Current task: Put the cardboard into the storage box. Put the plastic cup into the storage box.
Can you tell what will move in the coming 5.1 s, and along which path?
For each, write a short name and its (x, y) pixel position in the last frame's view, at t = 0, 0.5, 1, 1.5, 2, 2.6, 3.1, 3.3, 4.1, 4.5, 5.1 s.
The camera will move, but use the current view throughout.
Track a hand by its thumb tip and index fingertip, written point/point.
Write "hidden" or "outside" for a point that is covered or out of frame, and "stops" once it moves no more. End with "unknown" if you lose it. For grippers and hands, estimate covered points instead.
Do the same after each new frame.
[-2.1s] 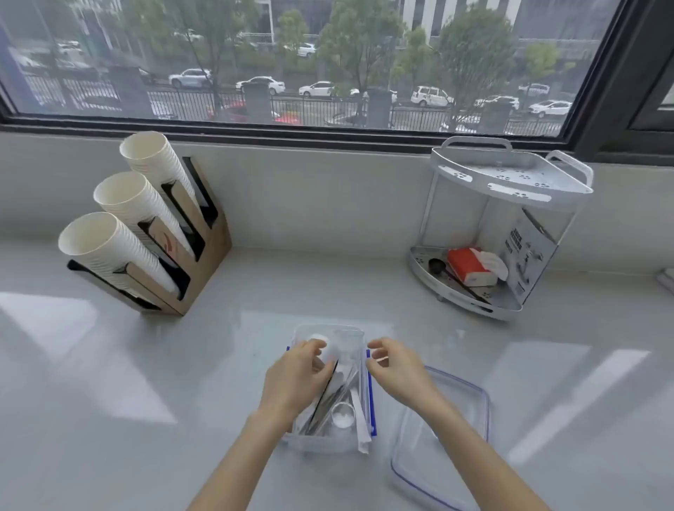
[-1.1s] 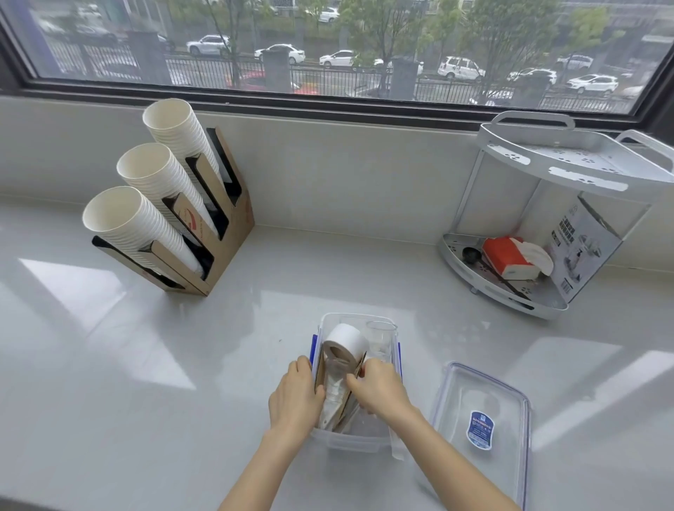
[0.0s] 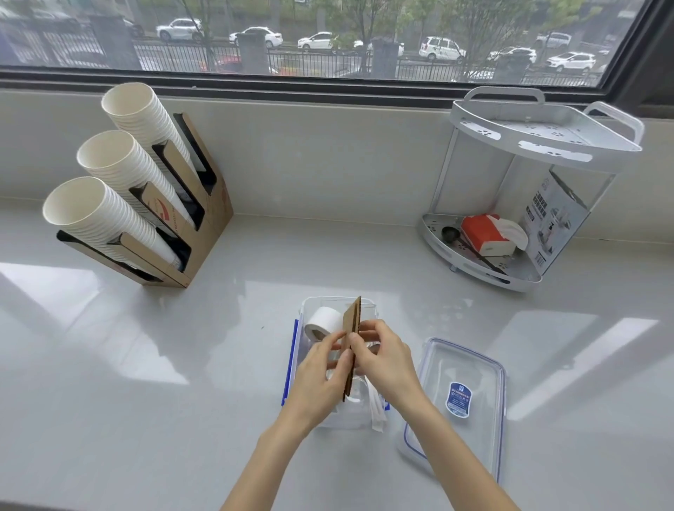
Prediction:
brown cardboard sleeves: (351, 346) (324, 342) (300, 355) (292, 360) (301, 368) stops
small clear plastic cup: (318, 350) (318, 350) (318, 350) (318, 350) (318, 350) (324, 350) (327, 348) (330, 342) (314, 338) (312, 331) (334, 332)
small clear plastic cup: (359, 316) (359, 316) (359, 316) (359, 316) (359, 316) (359, 318) (354, 307) (343, 315) (315, 333) (312, 325) hidden
small clear plastic cup: (354, 392) (354, 392) (354, 392) (354, 392) (354, 392) (354, 392) (354, 392) (354, 392) (358, 352) (360, 331) (339, 294)
left hand: (350, 347)/(352, 326) (329, 350)/(324, 325) (306, 363)/(308, 348) (300, 370)/(288, 357) (317, 347)/(314, 334) (332, 356)/(325, 334) (336, 354)/(329, 343) (344, 350)/(328, 321) (327, 345)/(304, 306) (324, 338)/(302, 302) (349, 340)/(323, 297)
right hand: (348, 332)/(348, 328) (326, 338)/(322, 327) (308, 350)/(307, 341) (301, 362)/(304, 356) (356, 325)/(350, 320) (361, 323)/(358, 314) (357, 315)/(359, 311) (349, 325)/(349, 314) (342, 392)/(332, 369) (367, 319)/(358, 320) (346, 308)/(357, 277)

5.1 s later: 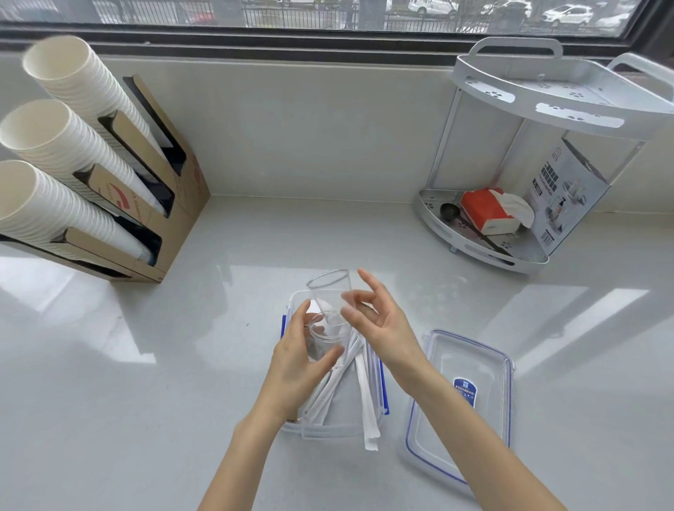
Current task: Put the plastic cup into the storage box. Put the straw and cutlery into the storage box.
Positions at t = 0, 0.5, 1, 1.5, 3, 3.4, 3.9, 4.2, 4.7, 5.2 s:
small clear plastic cup: (325, 339) (320, 335) (299, 335) (286, 334) (295, 337) (324, 359) (323, 376) (321, 388) hidden hidden
small clear plastic cup: (331, 294) (321, 321) hidden hidden hidden hidden hidden hidden hidden hidden
paper-wrapped straws: (360, 384) (360, 384) (360, 384) (360, 384) (354, 368) (354, 368) (355, 370) (355, 370) (361, 375) (358, 375)
left hand: (343, 344)/(313, 294) (334, 346)/(312, 299) (306, 336)/(288, 304) (292, 334)/(272, 304) (302, 331)/(283, 303) (330, 356)/(313, 325) (322, 351)/(325, 346) (322, 354)/(328, 341) (346, 344)/(339, 347) (363, 354)/(356, 347)
right hand: (339, 309)/(351, 272) (330, 325)/(323, 304) (340, 323)/(332, 309) (315, 329)/(322, 299) (330, 378)/(341, 380) (340, 374)/(348, 378) (341, 369)/(353, 377) (339, 368)/(351, 378) (373, 333)/(360, 333) (381, 351)/(370, 342)

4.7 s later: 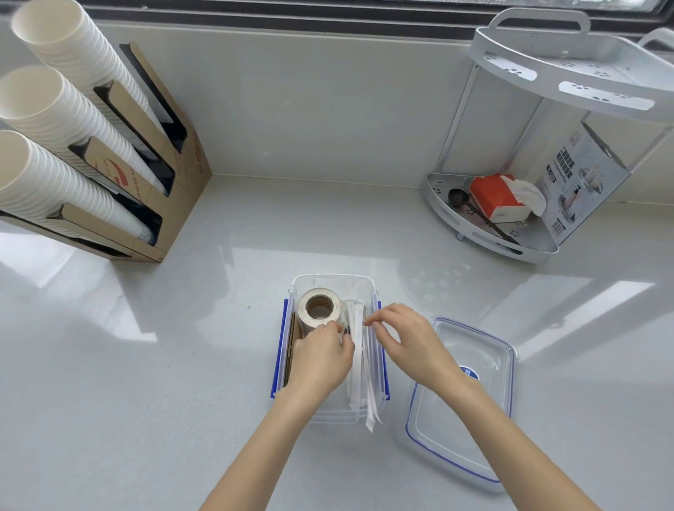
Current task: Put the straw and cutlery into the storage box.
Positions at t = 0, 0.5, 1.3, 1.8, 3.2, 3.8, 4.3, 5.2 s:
small clear plastic cup: hidden hidden (329, 388) (329, 388) (314, 374) (312, 380) stops
paper-wrapped straws: (362, 360) (359, 361) (365, 364) (360, 367) (272, 341) (277, 343) (336, 319) (368, 302)
wrapped black fork: hidden hidden hidden hidden (271, 304) (305, 303) (336, 303) (355, 293)
left hand: (348, 330)/(341, 332) (365, 340)/(358, 333) (370, 348)/(362, 339) (375, 340)/(363, 329) (287, 299)/(284, 296) (294, 300)/(298, 299) (354, 282)/(357, 271) (334, 294)/(354, 280)
right hand: (376, 319)/(362, 319) (383, 338)/(372, 328) (383, 335)/(373, 326) (382, 333)/(372, 326) (327, 358)/(307, 343) (320, 350)/(306, 341) (322, 322)/(323, 314) (362, 302)/(352, 314)

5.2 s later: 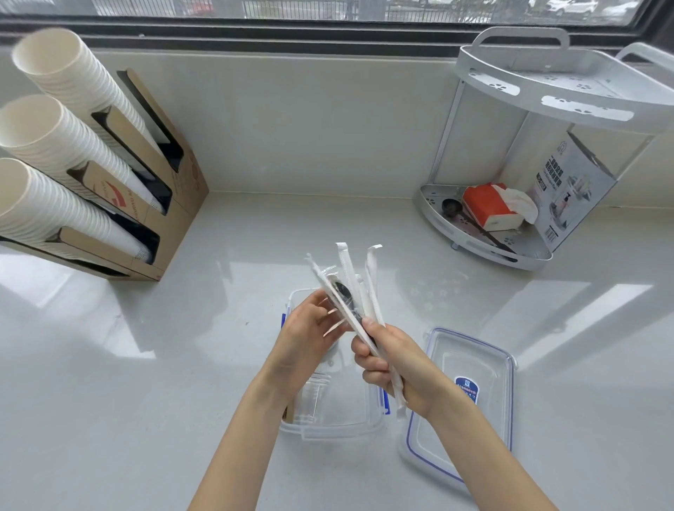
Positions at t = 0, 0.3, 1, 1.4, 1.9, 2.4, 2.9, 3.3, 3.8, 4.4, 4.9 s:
paper-wrapped straws: (363, 316) (355, 322) (362, 308) (355, 290) (350, 364) (354, 369) (357, 369) (354, 371) (353, 368) (360, 373) (360, 373)
wrapped black fork: (351, 308) (337, 311) (312, 299) (311, 320) (303, 336) (298, 338) (286, 339) (284, 341) (292, 344) (308, 340) (333, 330)
white plastic spoon: hidden hidden (320, 317) (317, 357) hidden hidden hidden (286, 379) (301, 375) (319, 370) (328, 350)
left hand: (330, 308)/(350, 294) (340, 303)/(346, 294) (287, 279)/(299, 280) (333, 277)/(340, 272) (339, 297)/(344, 283) (326, 297)/(333, 297) (313, 296)/(320, 297) (310, 297)/(317, 299) (317, 299)/(321, 304) (315, 322)/(318, 313) (329, 318)/(339, 309)
right hand: (358, 316)/(348, 328) (346, 317)/(335, 336) (354, 317)/(341, 326) (338, 317)/(337, 329) (328, 342)/(330, 332) (344, 340)/(354, 353) (354, 331)/(355, 314) (348, 336)/(357, 301) (344, 366)/(346, 368) (343, 337)/(336, 341) (331, 344)/(339, 344)

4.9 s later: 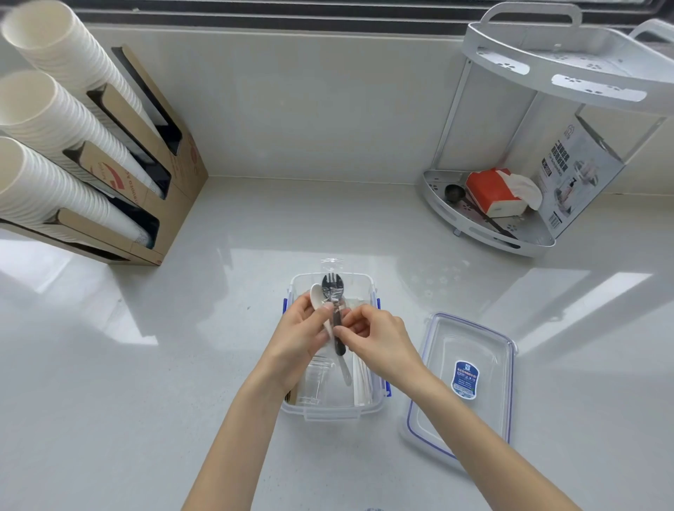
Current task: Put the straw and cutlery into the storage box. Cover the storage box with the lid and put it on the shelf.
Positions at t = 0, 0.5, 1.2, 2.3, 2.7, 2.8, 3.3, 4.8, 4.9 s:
clear lid with blue label: (462, 388) (462, 388) (462, 388) (462, 388) (462, 388) (462, 388) (467, 392) (334, 338) (334, 339)
wrapped black fork: (336, 313) (352, 341) (348, 361) (343, 375) (343, 375) (343, 375) (343, 375) hidden hidden
white plastic spoon: (331, 333) (298, 324) (321, 331) hidden hidden hidden (349, 355) hidden hidden
left hand: (331, 302)/(341, 293) (296, 296)/(310, 286) (315, 302)/(324, 298) (348, 328)/(347, 319) (381, 310)/(382, 298) (404, 315)/(405, 304) (433, 381)/(413, 367) (293, 348)/(287, 328) (290, 347)/(285, 327)
right hand: (333, 327)/(341, 328) (359, 346)/(358, 338) (362, 365)/(352, 365) (379, 327)/(378, 318) (415, 329)/(409, 321) (438, 335)/(431, 327) (511, 395)/(515, 390) (375, 339)/(380, 313) (373, 339)/(379, 313)

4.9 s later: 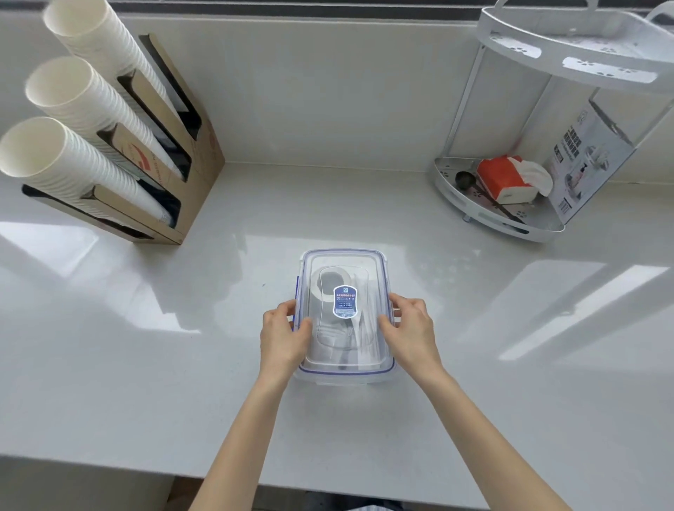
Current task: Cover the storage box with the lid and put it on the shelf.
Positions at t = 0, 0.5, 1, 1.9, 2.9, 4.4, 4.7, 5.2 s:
clear storage box with blue latches: (343, 323) (343, 323) (343, 323) (343, 323) (343, 323) (574, 65) outside outside
clear lid with blue label: (344, 311) (343, 310) (343, 311) (342, 312) (343, 311) outside outside outside
left hand: (303, 318)/(298, 300) (303, 315)/(295, 300) (304, 316)/(295, 302) (306, 315)/(287, 302) (303, 315)/(297, 307) (533, 22)/(524, 30) outside outside
right hand: (381, 313)/(387, 289) (376, 313)/(404, 301) (376, 313)/(394, 307) (382, 312)/(391, 303) (380, 312)/(390, 302) outside outside outside

